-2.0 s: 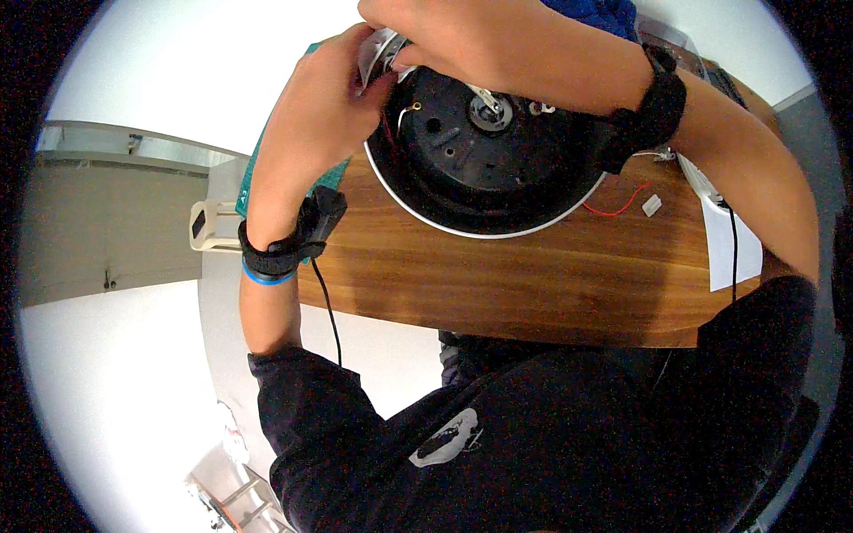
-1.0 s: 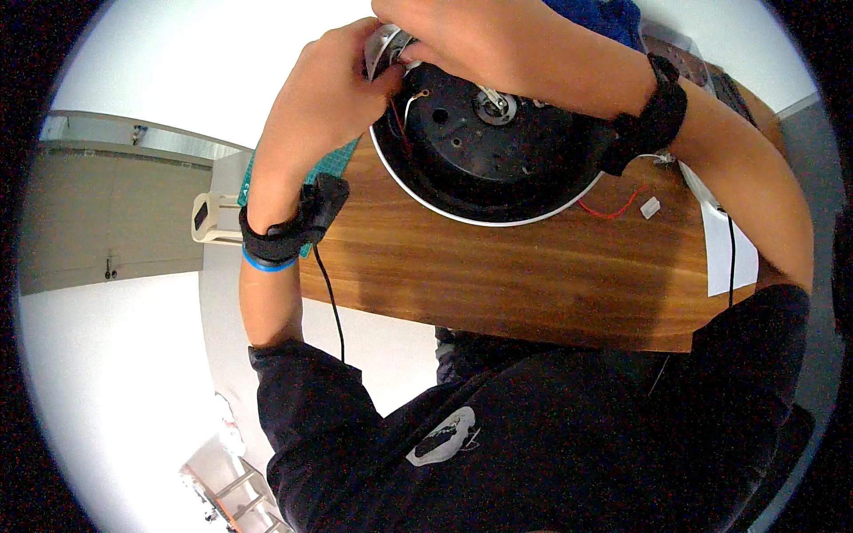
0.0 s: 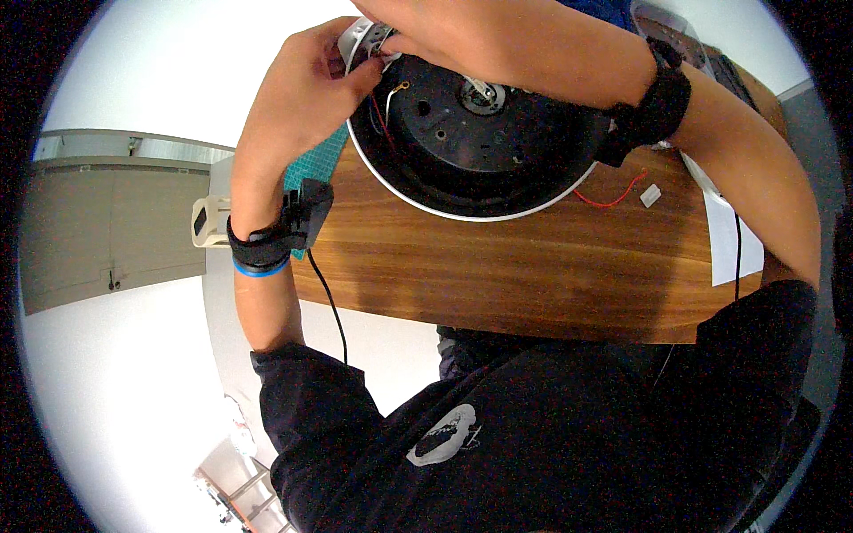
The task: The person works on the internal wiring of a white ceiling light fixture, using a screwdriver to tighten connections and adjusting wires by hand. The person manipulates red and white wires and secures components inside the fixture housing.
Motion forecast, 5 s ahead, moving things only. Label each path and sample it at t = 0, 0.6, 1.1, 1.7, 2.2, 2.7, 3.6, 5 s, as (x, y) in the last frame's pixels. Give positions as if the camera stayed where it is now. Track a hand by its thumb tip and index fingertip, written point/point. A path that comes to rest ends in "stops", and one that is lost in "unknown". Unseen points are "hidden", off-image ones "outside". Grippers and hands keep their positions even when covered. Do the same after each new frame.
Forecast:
round white appliance housing with black interior: (478, 112) (477, 114) (477, 111) (474, 102) (469, 95) (468, 92) (422, 100) (387, 106)
screwdriver with stars-and-stripes handle: hidden hidden hidden hidden (591, 139) (678, 36) (417, 99) (365, 112)
left hand: (376, 65)/(372, 42) (366, 63)/(365, 37) (367, 62)/(368, 37) (371, 64)/(360, 34) (363, 63)/(356, 35) (367, 66)/(352, 36) (315, 98)/(296, 83) (281, 115)/(260, 88)
right hand: (391, 26)/(401, 5) (373, 31)/(392, 15) (403, 51)/(406, 37) (604, 20)/outside (586, 130)/(555, 112) (700, 64)/(686, 32) (447, 112)/(431, 74) (397, 126)/(395, 83)

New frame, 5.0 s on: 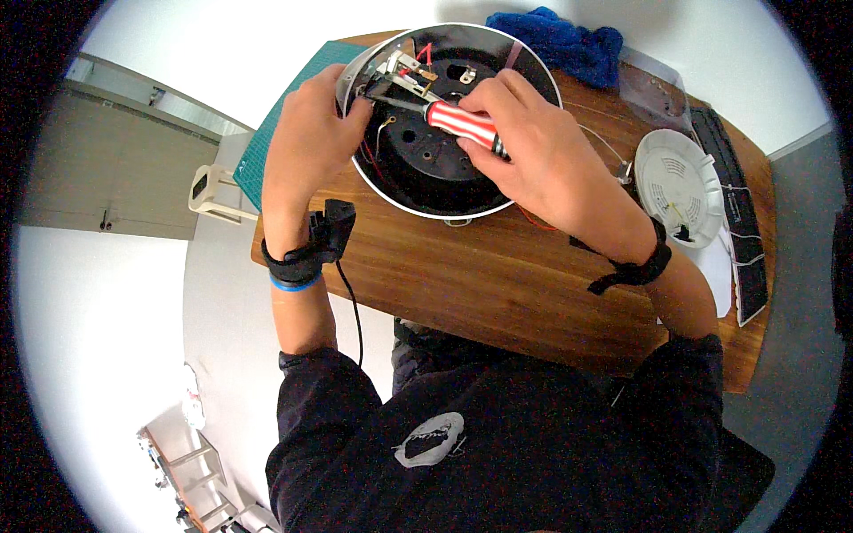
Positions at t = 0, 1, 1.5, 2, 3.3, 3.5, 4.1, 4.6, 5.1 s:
round white appliance housing with black interior: (450, 120) (438, 115) (436, 113) stops
screwdriver with stars-and-stripes handle: (449, 119) (435, 104) (431, 98) (428, 98) (419, 98) (419, 101) (417, 112) (421, 106) (417, 120)
left hand: (368, 99)/(353, 71) (354, 91)/(344, 70) (353, 94)/(332, 69) (343, 91)/(333, 79) (344, 95)/(331, 69) (344, 96)/(331, 69) (343, 96)/(333, 68) (351, 106)/(339, 74) (349, 101)/(344, 74)
right hand: (468, 136)/(477, 106) (472, 133)/(462, 94) (472, 134)/(468, 85) (470, 130)/(473, 90) (468, 134)/(473, 86) (464, 138)/(471, 89) (452, 143)/(461, 101) (461, 138)/(462, 86) (446, 146)/(460, 120)

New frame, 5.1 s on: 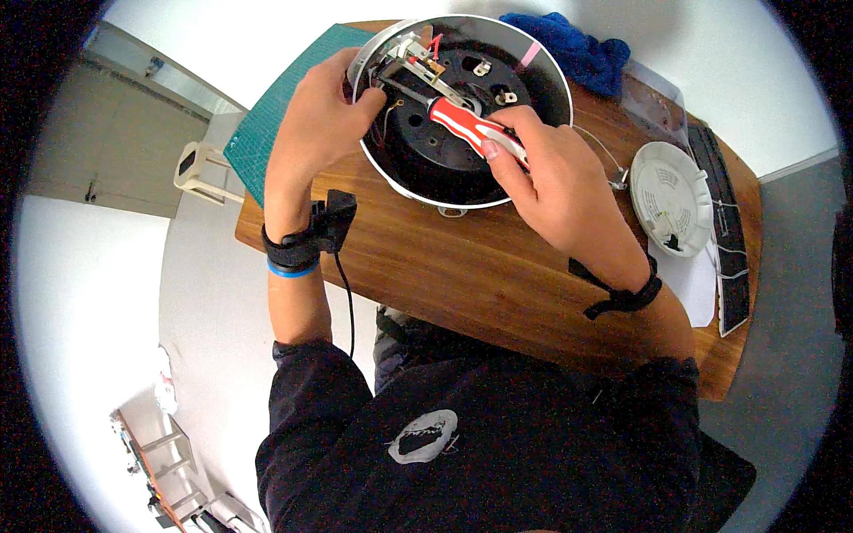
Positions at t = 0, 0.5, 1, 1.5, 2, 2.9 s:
round white appliance housing with black interior: (460, 112) (458, 114) (458, 116) (459, 128) (439, 133) (413, 135)
screwdriver with stars-and-stripes handle: (456, 120) (452, 116) (503, 114) (587, 145) (551, 139) hidden
left hand: (376, 89)/(372, 59) (371, 89)/(373, 62) (372, 92)/(371, 61) (377, 98)/(373, 70) (353, 104)/(362, 51) (392, 156)/(383, 108)
right hand: (484, 152)/(499, 126) (490, 150)/(498, 112) (548, 149)/(553, 109) (597, 176)/(591, 148) (554, 169)/(557, 136) (464, 147)/(440, 108)

